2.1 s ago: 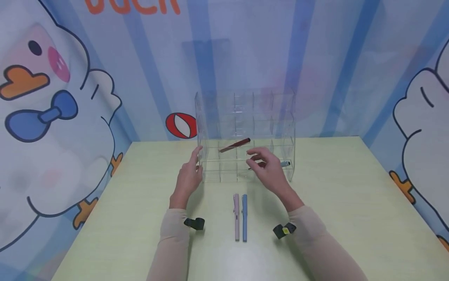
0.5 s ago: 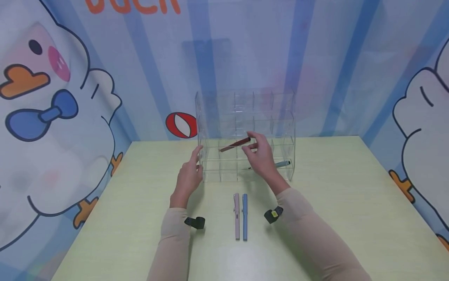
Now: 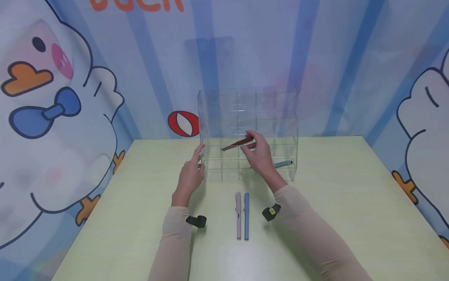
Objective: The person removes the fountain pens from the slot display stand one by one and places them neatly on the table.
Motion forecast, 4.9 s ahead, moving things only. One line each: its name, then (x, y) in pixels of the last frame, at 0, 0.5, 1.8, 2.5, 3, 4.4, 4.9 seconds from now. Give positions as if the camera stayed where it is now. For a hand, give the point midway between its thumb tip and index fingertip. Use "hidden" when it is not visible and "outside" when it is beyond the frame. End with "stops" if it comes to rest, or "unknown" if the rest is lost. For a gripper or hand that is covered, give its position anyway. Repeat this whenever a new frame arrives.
dark red fountain pen: (238, 144) (238, 143) (242, 140) (246, 137) (250, 138) (264, 155) (265, 160)
right hand: (242, 138) (240, 138) (245, 134) (251, 132) (256, 134) (270, 143) (269, 145)

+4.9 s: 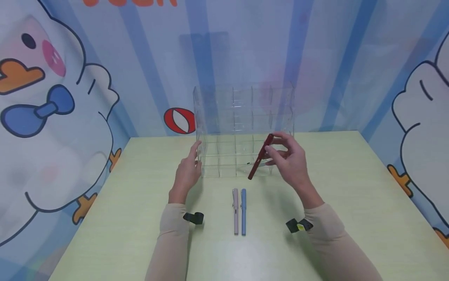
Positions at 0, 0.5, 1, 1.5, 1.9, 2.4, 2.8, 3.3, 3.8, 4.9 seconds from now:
dark red fountain pen: (261, 156) (261, 166) (259, 179) (259, 190) (256, 195) (255, 200) (255, 204) (253, 208) (251, 213) (251, 213)
right hand: (265, 142) (263, 146) (258, 157) (255, 167) (253, 173) (251, 177) (250, 182) (249, 187) stops

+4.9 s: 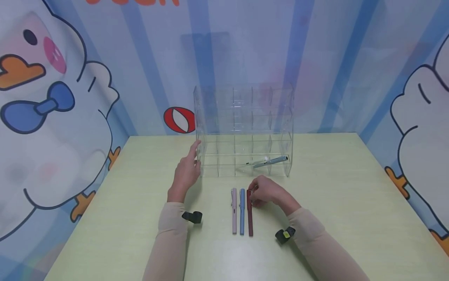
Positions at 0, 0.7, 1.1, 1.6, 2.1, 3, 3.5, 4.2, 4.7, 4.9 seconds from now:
right hand: (248, 191) (246, 190) (247, 190) (247, 191) (247, 186) (257, 165) (264, 154) (269, 150) (270, 152) (270, 154)

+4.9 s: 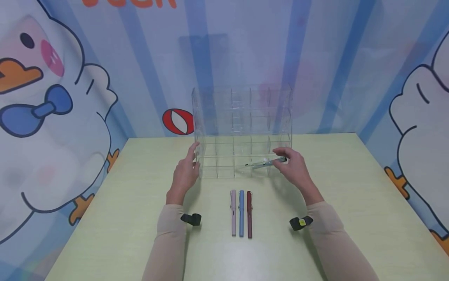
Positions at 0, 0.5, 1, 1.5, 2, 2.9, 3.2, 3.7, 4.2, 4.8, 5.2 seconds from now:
gray-blue fountain pen: (270, 163) (270, 163) (269, 163) (271, 160) (276, 154) (283, 148) (286, 148) (290, 145) (284, 149) (280, 160) (277, 177)
right hand: (269, 155) (269, 157) (268, 158) (270, 154) (276, 147) (287, 138) (290, 137) (293, 134) (288, 135) (281, 144) (274, 157)

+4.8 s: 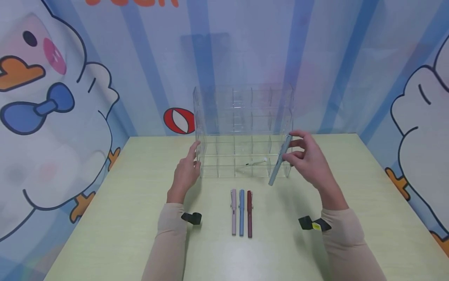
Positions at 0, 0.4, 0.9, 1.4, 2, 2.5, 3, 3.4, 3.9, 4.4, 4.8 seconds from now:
gray-blue fountain pen: (281, 159) (278, 176) (274, 190) (273, 198) (268, 205) (263, 204) (261, 205) (259, 208) (258, 211) (259, 216) (259, 216)
right hand: (281, 144) (275, 156) (268, 169) (265, 177) (262, 184) (259, 185) (257, 186) (255, 187) (255, 189) stops

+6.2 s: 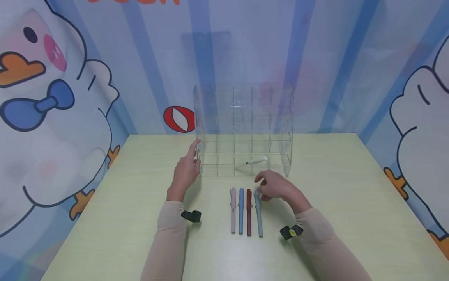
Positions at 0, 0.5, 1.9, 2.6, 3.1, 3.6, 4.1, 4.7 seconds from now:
right hand: (253, 183) (255, 173) (260, 152) (256, 155) (252, 158) (251, 160) (250, 156) (256, 152)

